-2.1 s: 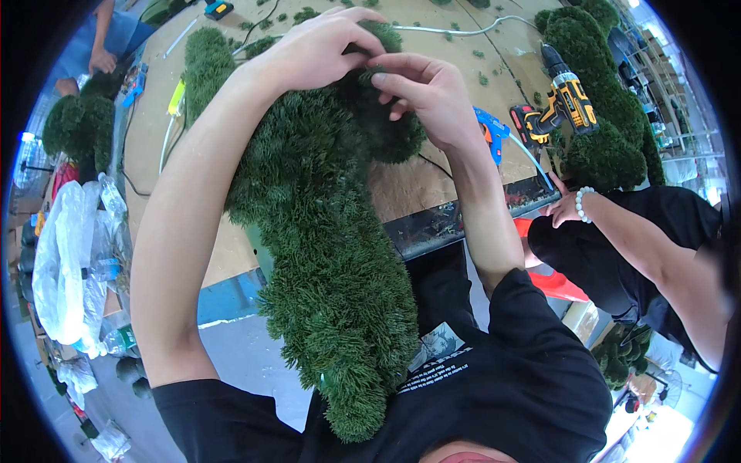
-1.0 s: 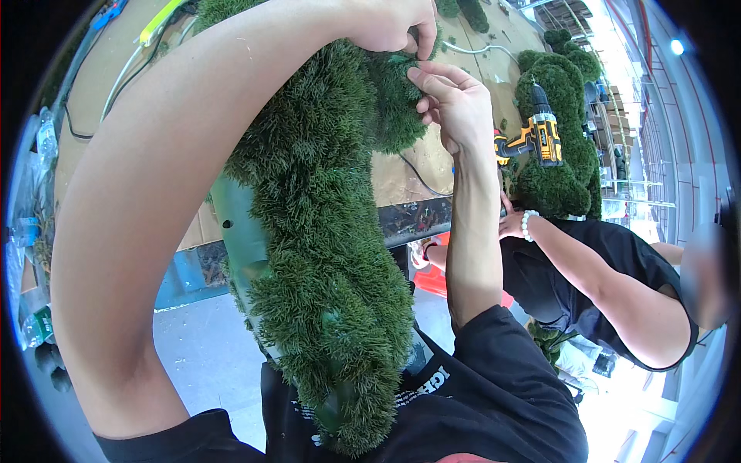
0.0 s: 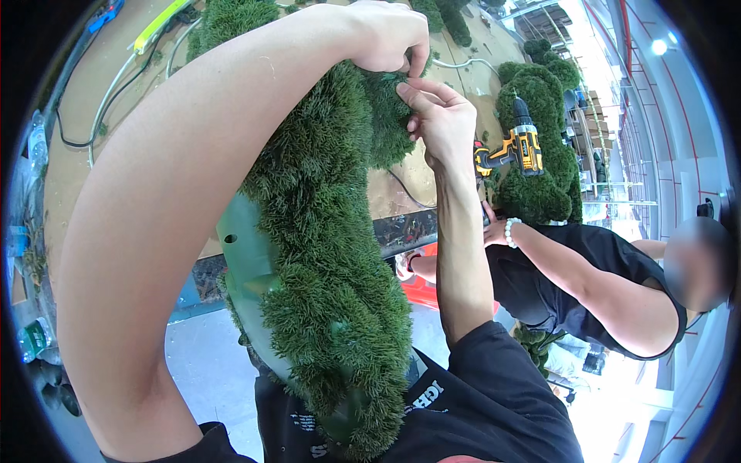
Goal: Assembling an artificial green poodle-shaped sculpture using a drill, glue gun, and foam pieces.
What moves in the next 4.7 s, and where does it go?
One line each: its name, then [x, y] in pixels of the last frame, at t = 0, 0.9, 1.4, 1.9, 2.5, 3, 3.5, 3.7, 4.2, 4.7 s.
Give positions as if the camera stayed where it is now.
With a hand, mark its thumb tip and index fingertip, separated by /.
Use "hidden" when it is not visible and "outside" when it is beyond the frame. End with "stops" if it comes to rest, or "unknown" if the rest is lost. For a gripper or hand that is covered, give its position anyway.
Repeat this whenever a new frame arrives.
green artificial-foliage poodle sculpture: [318, 203] [321, 201] [314, 199] [298, 200] [283, 199] [289, 191] [288, 195] [290, 194] [299, 196] [304, 198]
left hand: [394, 59]/[404, 70] [395, 56]/[409, 69] [395, 61]/[402, 69] [388, 59]/[395, 59] [379, 73]/[395, 63] [373, 66]/[389, 59] [375, 62]/[390, 60] [372, 65]/[392, 60] [380, 66]/[397, 61] [385, 79]/[397, 65]
right hand: [401, 88]/[404, 86] [404, 87]/[404, 92] [398, 87]/[400, 94] [389, 70]/[400, 94] [388, 81]/[384, 83] [387, 81]/[383, 83] [380, 82]/[383, 85] [384, 81]/[385, 85] [395, 84]/[398, 107] [398, 85]/[397, 100]

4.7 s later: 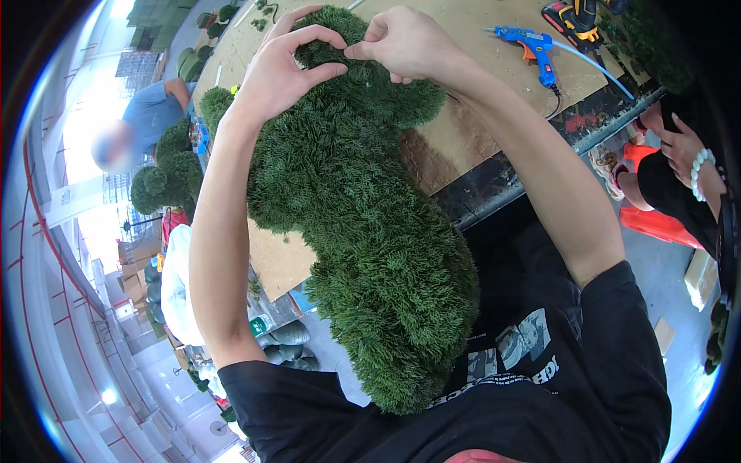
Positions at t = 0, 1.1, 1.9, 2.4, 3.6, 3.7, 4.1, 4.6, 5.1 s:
left hand: [342, 65]/[338, 45] [336, 54]/[335, 43] [332, 50]/[336, 42] [333, 49]/[337, 41] [332, 56]/[337, 41] [331, 57]/[336, 40] [325, 58]/[337, 40] [326, 55]/[337, 37] [316, 54]/[336, 34]

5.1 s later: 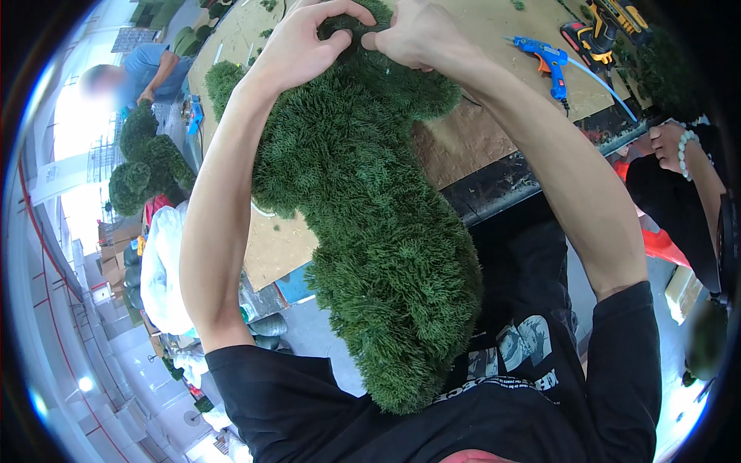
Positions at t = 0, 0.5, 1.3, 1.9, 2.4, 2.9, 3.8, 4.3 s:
green artificial-foliage poodle sculpture: [361, 185] [359, 188] [362, 190] [360, 182] [368, 180] [357, 178] [302, 187] [289, 203]
left hand: [338, 37]/[362, 20] [336, 39]/[358, 16] [344, 35]/outside [336, 105]/[327, 58] [339, 181]/[336, 133] [295, 309]/[279, 286] [272, 362]/[273, 343] [304, 408]/[276, 382]
right hand: [372, 39]/[406, 41] [369, 45]/[403, 52] [370, 41]/[401, 48] [465, 55]/[460, 63] [463, 41]/[454, 50] [442, 11]/[434, 23] [499, 119]/[484, 128] [502, 150]/[496, 161]

